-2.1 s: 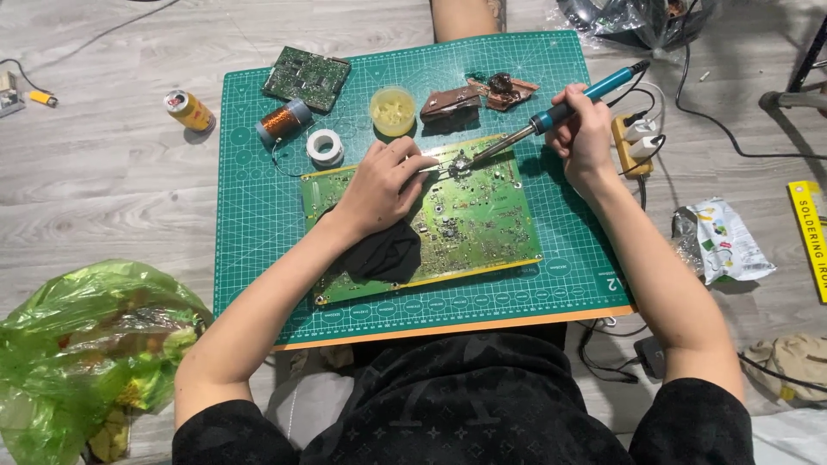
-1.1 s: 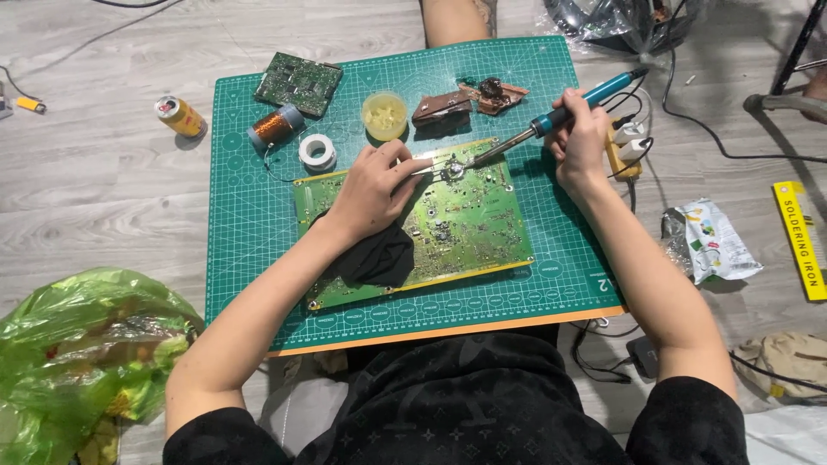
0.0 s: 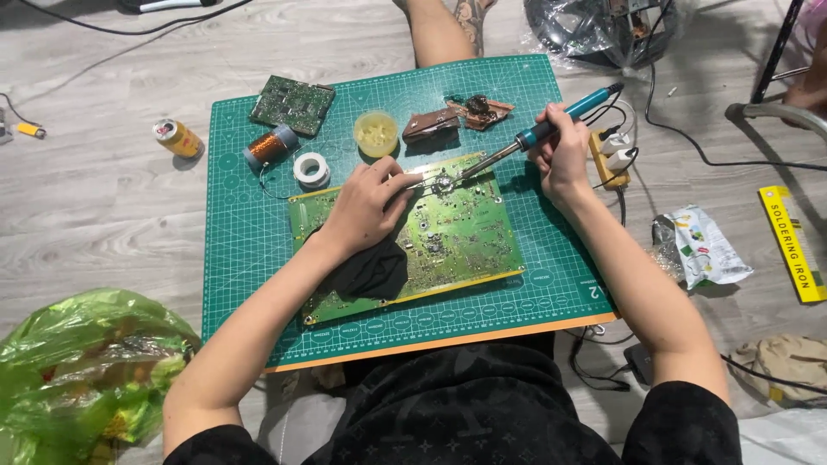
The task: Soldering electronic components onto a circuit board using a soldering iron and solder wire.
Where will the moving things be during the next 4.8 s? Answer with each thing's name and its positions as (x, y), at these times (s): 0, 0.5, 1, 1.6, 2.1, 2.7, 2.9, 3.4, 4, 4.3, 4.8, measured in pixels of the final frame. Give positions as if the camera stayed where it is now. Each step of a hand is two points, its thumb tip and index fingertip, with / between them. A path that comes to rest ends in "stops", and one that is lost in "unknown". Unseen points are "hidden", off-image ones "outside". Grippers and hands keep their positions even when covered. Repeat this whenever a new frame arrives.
right hand: (554, 103)/(540, 119) (554, 103)/(539, 121) (549, 105)/(536, 123) (549, 106)/(535, 123) stops

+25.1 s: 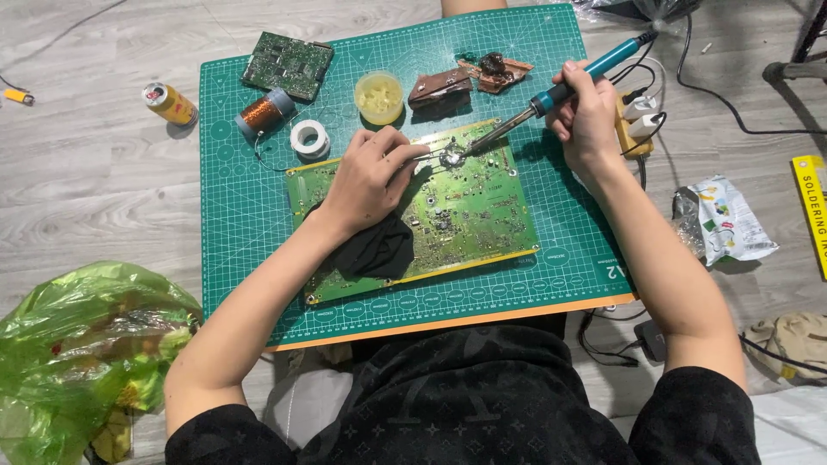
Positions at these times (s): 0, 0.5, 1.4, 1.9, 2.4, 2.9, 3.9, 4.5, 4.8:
teal-handled soldering iron: (560, 94) (564, 91) (562, 89) (562, 92) (569, 89) (583, 85) (585, 85) (584, 86) (569, 87)
right hand: (570, 64)/(562, 81) (576, 61)/(565, 79) (576, 56)/(563, 77) (574, 59)/(562, 77) (580, 60)/(568, 76) (596, 52)/(582, 72) (600, 51)/(581, 71) (600, 50)/(581, 72) (588, 53)/(571, 74)

